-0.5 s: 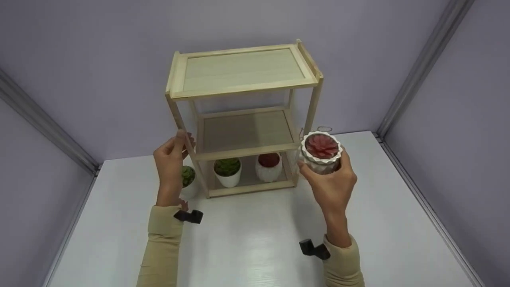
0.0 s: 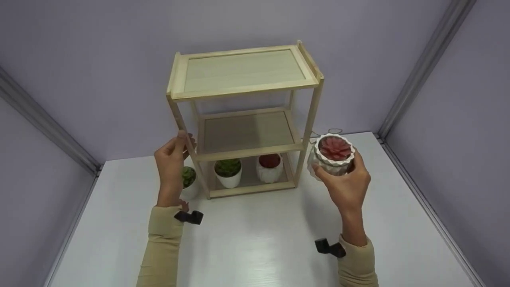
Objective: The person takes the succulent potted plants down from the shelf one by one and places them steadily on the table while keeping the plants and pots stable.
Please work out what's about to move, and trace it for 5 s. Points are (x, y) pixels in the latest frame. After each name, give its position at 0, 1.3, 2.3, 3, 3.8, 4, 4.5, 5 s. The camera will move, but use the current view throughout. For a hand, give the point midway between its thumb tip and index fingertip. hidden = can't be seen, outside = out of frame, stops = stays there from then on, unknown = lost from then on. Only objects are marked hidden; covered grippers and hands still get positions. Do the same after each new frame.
red succulent in white pot with wire loop: (333, 155) (337, 161) (328, 162) (330, 166) stops

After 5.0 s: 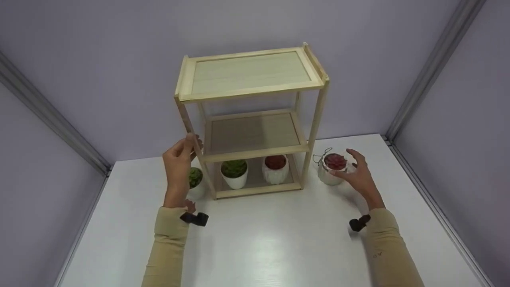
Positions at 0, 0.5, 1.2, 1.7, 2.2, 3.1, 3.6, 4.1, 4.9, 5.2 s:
left hand: (199, 136) (193, 146) (198, 161) (211, 169) (226, 174) (232, 170) (232, 168) (233, 168) (236, 165) (237, 165)
right hand: (339, 158) (339, 153) (326, 151) (315, 152) (311, 154) (305, 155) stops

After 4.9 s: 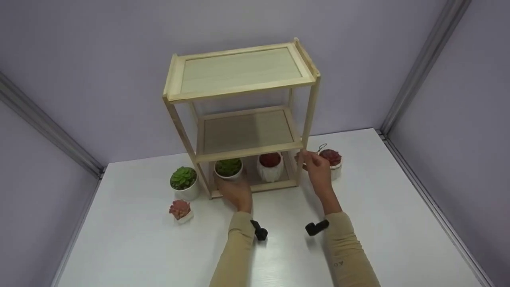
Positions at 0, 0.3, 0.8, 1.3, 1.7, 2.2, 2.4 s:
green succulent in round white pot: (229, 170) (229, 170) (229, 169) (232, 172) (233, 176) (231, 182) (226, 182)
left hand: (231, 164) (231, 164) (231, 163) (232, 169) (234, 173) (233, 179) (228, 180)

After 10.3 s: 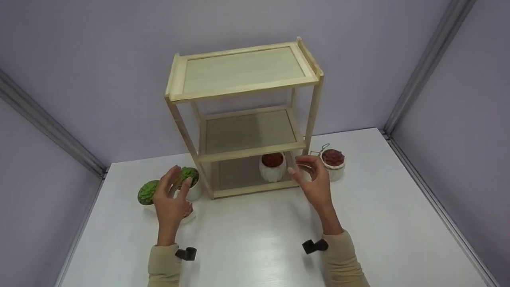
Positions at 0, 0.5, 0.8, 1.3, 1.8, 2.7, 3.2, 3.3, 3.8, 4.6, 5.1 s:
left hand: (186, 172) (190, 168) (194, 165) (197, 163) (197, 164) (201, 164) stops
right hand: (294, 163) (285, 161) (282, 160) (278, 158) (274, 161) (272, 163) (269, 160) (270, 160) (272, 160) (270, 159) (268, 160)

